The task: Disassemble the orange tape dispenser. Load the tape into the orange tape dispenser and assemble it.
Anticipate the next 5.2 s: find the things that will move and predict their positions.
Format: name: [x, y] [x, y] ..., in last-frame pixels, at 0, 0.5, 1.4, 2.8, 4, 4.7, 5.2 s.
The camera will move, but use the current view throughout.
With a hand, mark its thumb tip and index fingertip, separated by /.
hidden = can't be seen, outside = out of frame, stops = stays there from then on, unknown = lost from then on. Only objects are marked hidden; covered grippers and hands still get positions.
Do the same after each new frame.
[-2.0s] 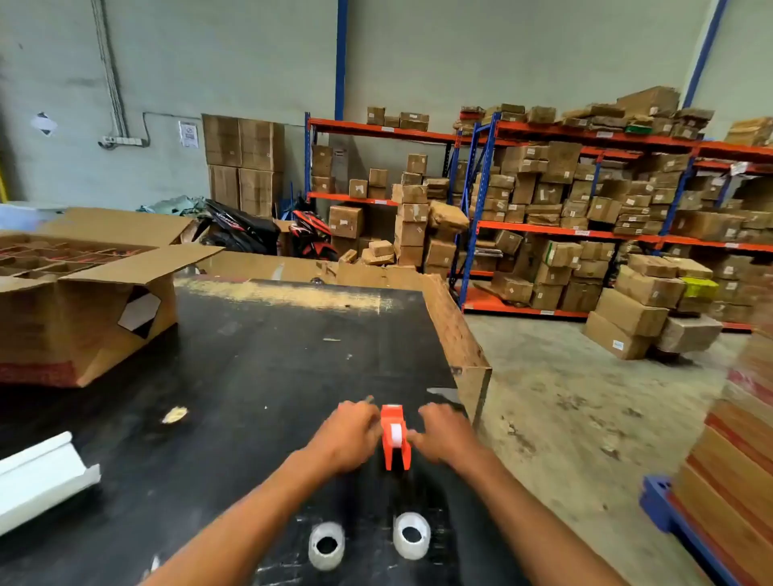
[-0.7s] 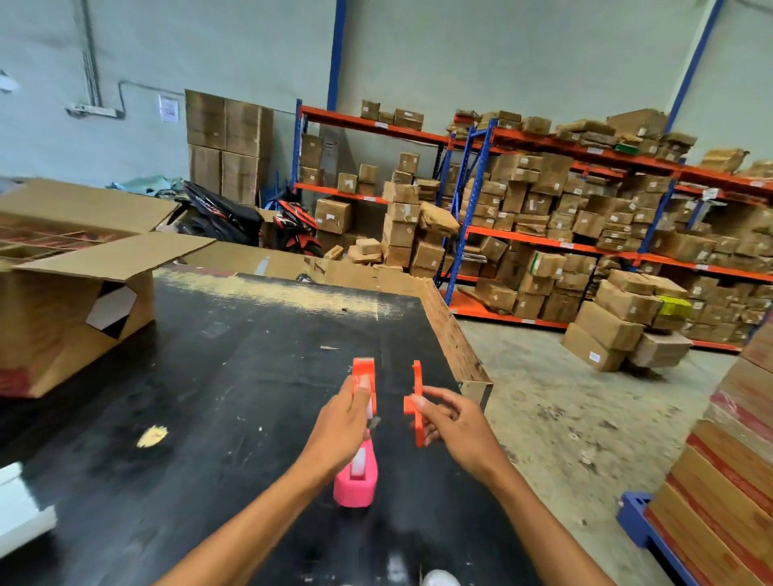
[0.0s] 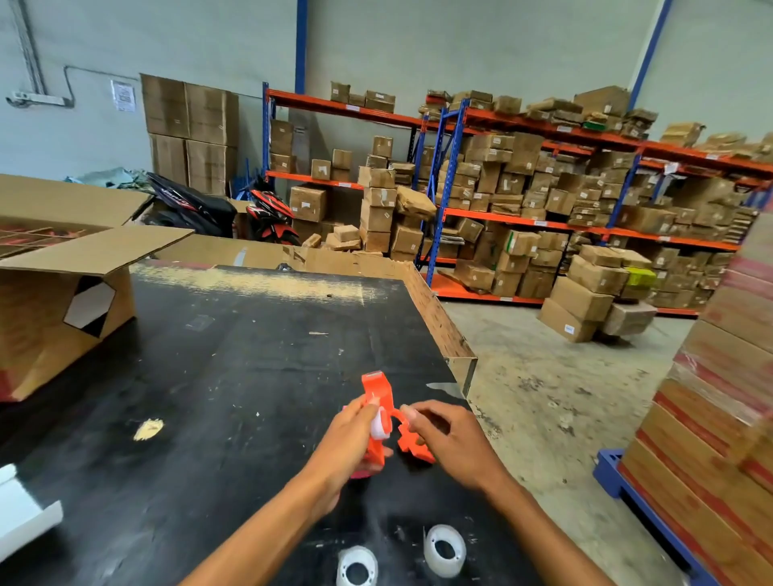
orange tape dispenser body: [377, 413] [456, 439] [381, 447] [403, 471] [408, 437] [374, 402] [364, 399]
orange dispenser side cover: [414, 441] [414, 441] [414, 441] [465, 457] [446, 451] [389, 407] [377, 407]
empty white tape core: [380, 423] [451, 455] [496, 554] stops
clear tape roll: [444, 550] [444, 550] [427, 476] [408, 479] [406, 455] [378, 420] [371, 412]
left hand: [377, 397]/[396, 402] [453, 430]/[481, 431] [390, 442]/[393, 444] [402, 455]/[408, 468] [393, 427]/[411, 444] [372, 391]/[388, 404] [366, 380]/[376, 400]
right hand: [403, 412]/[401, 422] [439, 464]/[444, 428] [422, 468]/[425, 426] [432, 461]/[416, 436] [425, 459]/[406, 436] [382, 385]/[379, 366] [376, 370]/[356, 390]

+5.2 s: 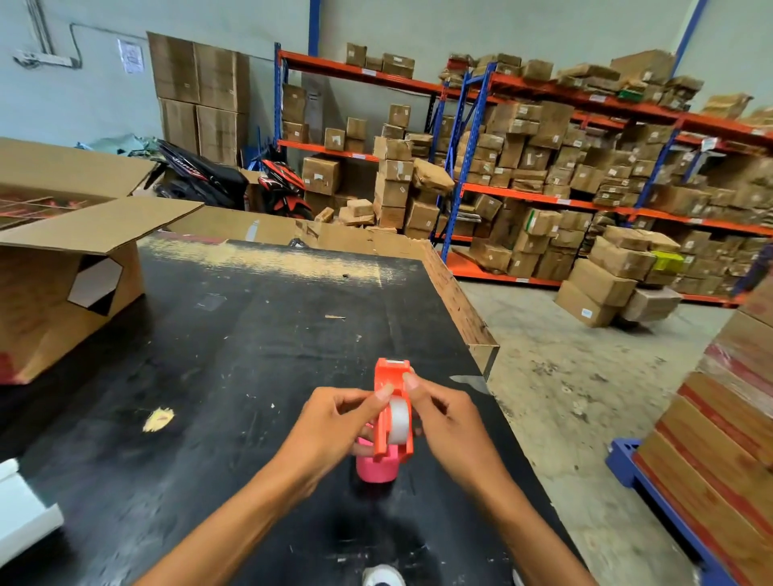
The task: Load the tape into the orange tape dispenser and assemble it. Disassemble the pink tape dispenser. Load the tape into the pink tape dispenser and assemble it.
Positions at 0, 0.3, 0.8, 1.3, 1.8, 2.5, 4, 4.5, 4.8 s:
orange tape dispenser body: [391, 406] [415, 397] [419, 403] [439, 435] [437, 440] [440, 445] stops
orange dispenser side cover: [409, 420] [431, 416] [438, 427] [455, 458] [455, 461] [457, 454] stops
pink tape dispenser: [377, 463] [377, 463] [377, 463] [377, 463] [386, 444] [376, 435] [379, 447] stops
empty white tape core: hidden hidden hidden [381, 437] [381, 437] [381, 433] [441, 577] [448, 584] outside
clear tape roll: [399, 420] [424, 414] [433, 417] [445, 445] stops
clear tape roll: [383, 578] [383, 578] [383, 578] [383, 578] [383, 578] [383, 578] outside outside [378, 571]
left hand: [395, 385]/[405, 406] [415, 390]/[426, 397] [430, 417]/[430, 397] [419, 465]/[396, 382] [407, 464]/[383, 390] [391, 467]/[371, 391] outside/[398, 540] outside/[371, 513] outside/[389, 512]
right hand: [405, 373]/[382, 394] [411, 374]/[406, 377] [414, 382]/[414, 390] [424, 418]/[448, 430] [426, 395]/[435, 399] [377, 437]/[400, 451] [418, 575]/[414, 529] [393, 585]/[391, 562] [381, 582]/[380, 553]

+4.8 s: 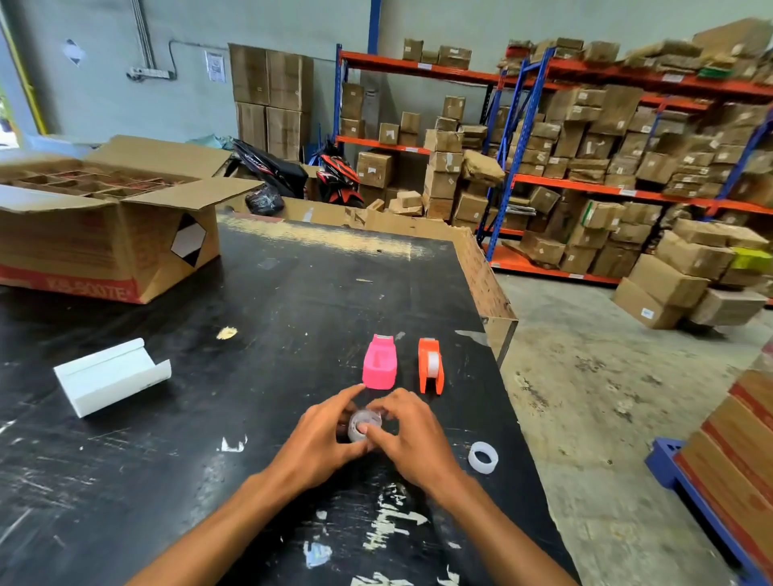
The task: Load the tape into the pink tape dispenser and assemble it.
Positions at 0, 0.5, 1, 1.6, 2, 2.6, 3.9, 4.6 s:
clear tape roll: [364, 426] [357, 373] [358, 351] [364, 342] [381, 337] [381, 354] stops
left hand: [378, 442]/[373, 387] [371, 387]/[366, 333] [369, 370]/[364, 322] [371, 357]/[376, 293] [387, 352]/[392, 287] [387, 375]/[378, 344] [387, 375]/[383, 335] [387, 373]/[391, 332]
right hand: [362, 424]/[365, 412] [361, 368]/[361, 364] [364, 352]/[364, 353] [366, 339]/[369, 347] [379, 329]/[383, 322] [379, 347]/[380, 349] [376, 325]/[383, 338] [383, 343]/[385, 349]

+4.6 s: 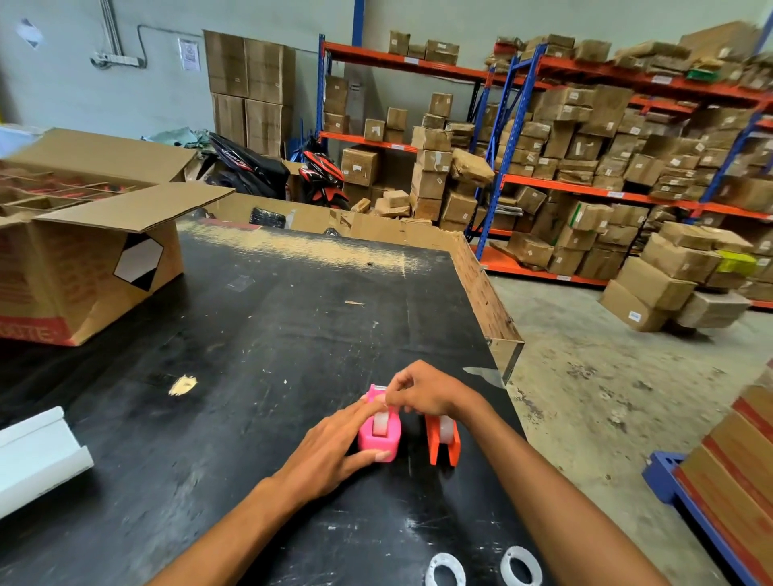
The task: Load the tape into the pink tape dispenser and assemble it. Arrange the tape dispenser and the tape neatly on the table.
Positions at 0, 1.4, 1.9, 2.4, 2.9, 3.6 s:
empty white tape core: [522, 568] [522, 568] [522, 568] [522, 568] [522, 568] [336, 480]
empty white tape core: [446, 573] [446, 573] [446, 573] [446, 573] [441, 558] [257, 477]
left hand: [392, 454]/[396, 398] [389, 452]/[382, 396] [388, 453]/[380, 394] [392, 455]/[368, 365] outside/[460, 513] [264, 497]/[265, 455]
right hand: [383, 401]/[385, 408] [383, 384]/[386, 392] [383, 381]/[385, 388] [430, 367]/[426, 372] [505, 565]/[499, 510] [328, 495]/[326, 468]

